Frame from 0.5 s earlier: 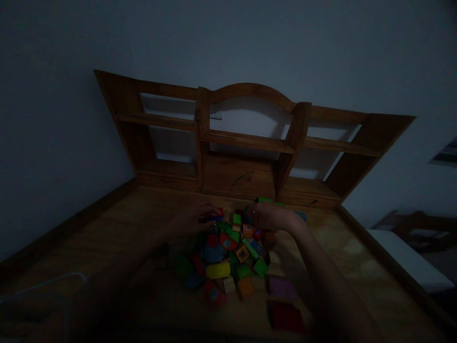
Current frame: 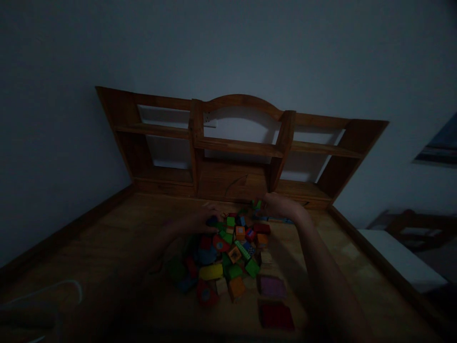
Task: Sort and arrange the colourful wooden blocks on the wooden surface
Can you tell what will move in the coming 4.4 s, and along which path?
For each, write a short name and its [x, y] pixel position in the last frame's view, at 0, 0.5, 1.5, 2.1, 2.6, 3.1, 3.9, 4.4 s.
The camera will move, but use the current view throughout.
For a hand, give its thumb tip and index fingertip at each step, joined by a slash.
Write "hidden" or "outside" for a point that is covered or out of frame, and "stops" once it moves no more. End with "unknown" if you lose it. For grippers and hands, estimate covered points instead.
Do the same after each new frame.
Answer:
green rectangular block: [214, 222] [224, 207] [287, 205] [287, 208] stops
left hand: [220, 230]/[221, 223] [225, 214]/[223, 204] [209, 212]/[210, 212] [207, 212]/[209, 213] [224, 225]/[227, 221] [232, 242]/[237, 235] [228, 234]/[233, 228] [228, 233]/[233, 232]
right hand: [259, 215]/[257, 211] [230, 215]/[224, 204] [289, 200]/[290, 198] unknown

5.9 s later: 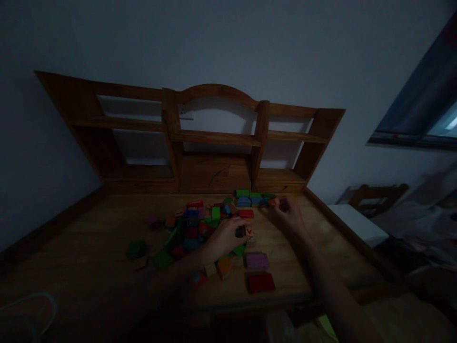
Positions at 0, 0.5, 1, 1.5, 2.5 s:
wooden cube with red mark: [248, 232] [251, 233] [258, 233] [261, 242] [260, 240]
left hand: [249, 237]/[253, 227] [252, 240]/[256, 229] [258, 240]/[263, 230] [260, 244]/[268, 235] [294, 331]/[293, 322]

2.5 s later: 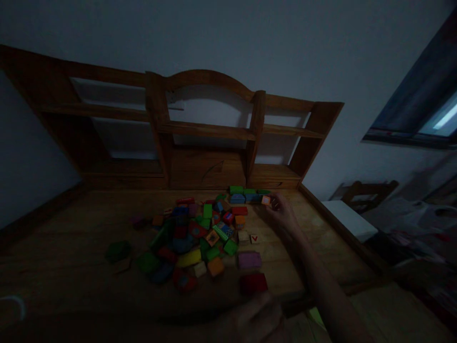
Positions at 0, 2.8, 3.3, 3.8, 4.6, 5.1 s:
red cube with purple picture: [266, 201] [256, 203] [251, 209] stops
small blue block: hidden [220, 206] [220, 206] [220, 206] [218, 204] [228, 198]
right hand: [263, 204]/[265, 199] [257, 208]/[255, 203] [252, 213]/[249, 207] [243, 198]/[242, 193] [251, 191]/[248, 193] [229, 204]/[229, 190]

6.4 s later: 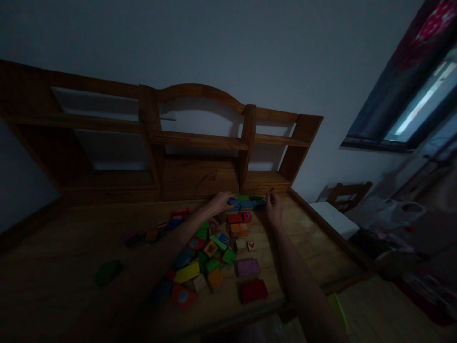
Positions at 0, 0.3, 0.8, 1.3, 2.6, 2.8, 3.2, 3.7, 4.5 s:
left hand: [235, 205]/[237, 201] [235, 205]/[236, 201] [234, 200]/[239, 200] [229, 206]/[234, 204] [230, 207]/[225, 207] [230, 209]/[225, 209] [231, 211]/[227, 210] [233, 211]/[228, 210] [229, 200]/[224, 202]

